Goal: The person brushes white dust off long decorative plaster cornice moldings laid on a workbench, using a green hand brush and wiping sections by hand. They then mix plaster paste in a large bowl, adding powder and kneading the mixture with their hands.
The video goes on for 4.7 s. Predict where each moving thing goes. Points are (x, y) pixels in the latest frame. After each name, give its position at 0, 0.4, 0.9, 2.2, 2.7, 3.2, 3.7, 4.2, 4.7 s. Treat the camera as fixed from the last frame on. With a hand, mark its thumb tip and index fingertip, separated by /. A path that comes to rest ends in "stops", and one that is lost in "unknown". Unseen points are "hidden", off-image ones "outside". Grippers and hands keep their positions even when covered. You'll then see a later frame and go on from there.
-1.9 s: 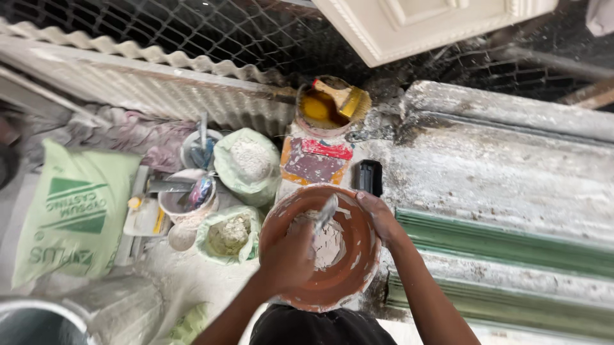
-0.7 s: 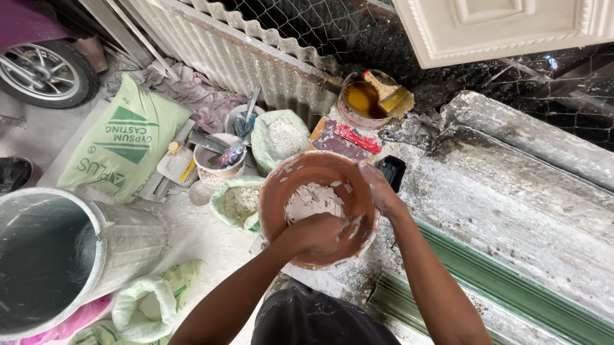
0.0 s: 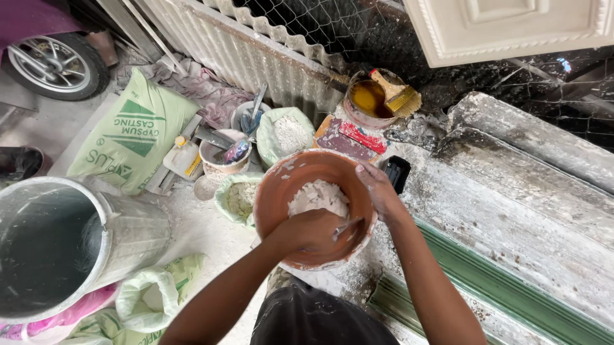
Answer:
terracotta-colored plastic mixing bowl: (315, 208) (314, 202) (311, 200) (308, 210) (313, 213) (305, 209) (303, 203) (309, 205) (312, 205)
putty knife with purple handle: (344, 228) (291, 157) (292, 154) hidden (333, 204) hidden hidden hidden hidden
left hand: (333, 231)/(341, 224) (264, 174)/(272, 166) (252, 170)/(263, 164) (357, 207)/(353, 205) (330, 216)/(326, 211) (312, 209)/(312, 211) (300, 197)/(298, 202) (318, 203)/(315, 207) (304, 201)/(302, 203)
right hand: (359, 170)/(354, 161) (334, 153)/(328, 140) (327, 150)/(321, 141) (321, 178)/(311, 161) (315, 177)/(303, 164) (308, 171)/(300, 159) (313, 165)/(309, 152) (320, 168)/(316, 157) (330, 167)/(324, 156)

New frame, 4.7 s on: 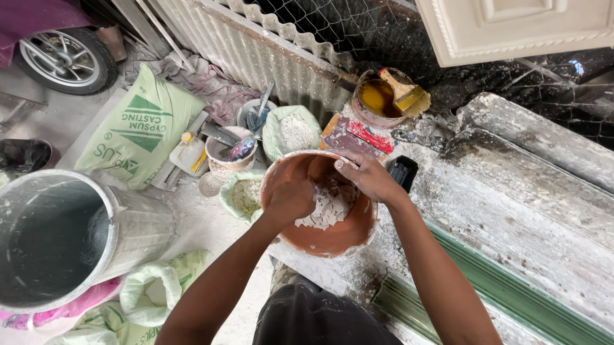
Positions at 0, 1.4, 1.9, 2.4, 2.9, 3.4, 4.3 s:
terracotta-colored plastic mixing bowl: (319, 203) (325, 207) (328, 200) (328, 193) (326, 192) (317, 193) (310, 192)
putty knife with purple handle: hidden hidden (364, 233) (361, 223) (302, 234) (329, 221) (331, 215)
left hand: (311, 198)/(309, 201) (355, 204)/(352, 207) (373, 232)/(369, 234) (356, 259)/(351, 252) (305, 263)/(303, 241) (320, 236)/(316, 235) (311, 221)/(306, 220)
right hand: (338, 165)/(332, 154) (352, 178)/(345, 166) (362, 169)/(358, 156) (367, 161)/(363, 148) (364, 155)/(360, 146) (345, 161)/(343, 149) (339, 161)/(340, 148)

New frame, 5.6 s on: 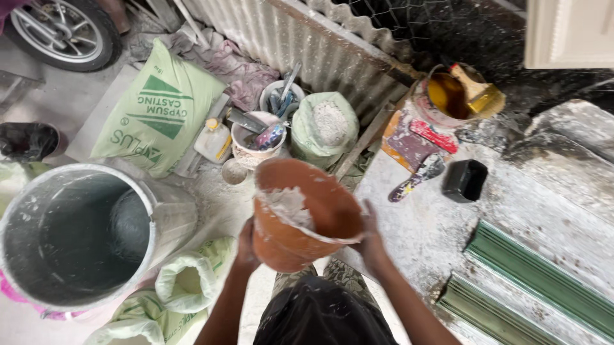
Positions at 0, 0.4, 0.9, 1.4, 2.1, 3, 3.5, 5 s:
terracotta-colored plastic mixing bowl: (306, 215) (271, 212) (287, 182) (292, 180) (446, 250) (437, 253) (426, 255) (398, 211)
putty knife with purple handle: (417, 177) (417, 177) (417, 177) (417, 177) (417, 177) (417, 177) (417, 177) (376, 217)
left hand: (253, 218)/(271, 210) (236, 215)/(249, 217) (256, 183)/(257, 185) (244, 184)/(257, 176) (357, 193)/(357, 192) (341, 208)/(334, 188) (336, 208)/(339, 197) (355, 226)/(357, 213)
right hand: (372, 212)/(368, 203) (312, 191)/(297, 186) (314, 176)/(297, 176) (343, 168)/(337, 156) (488, 301)/(490, 275) (482, 304)/(493, 276) (470, 307)/(485, 276) (446, 218)/(450, 182)

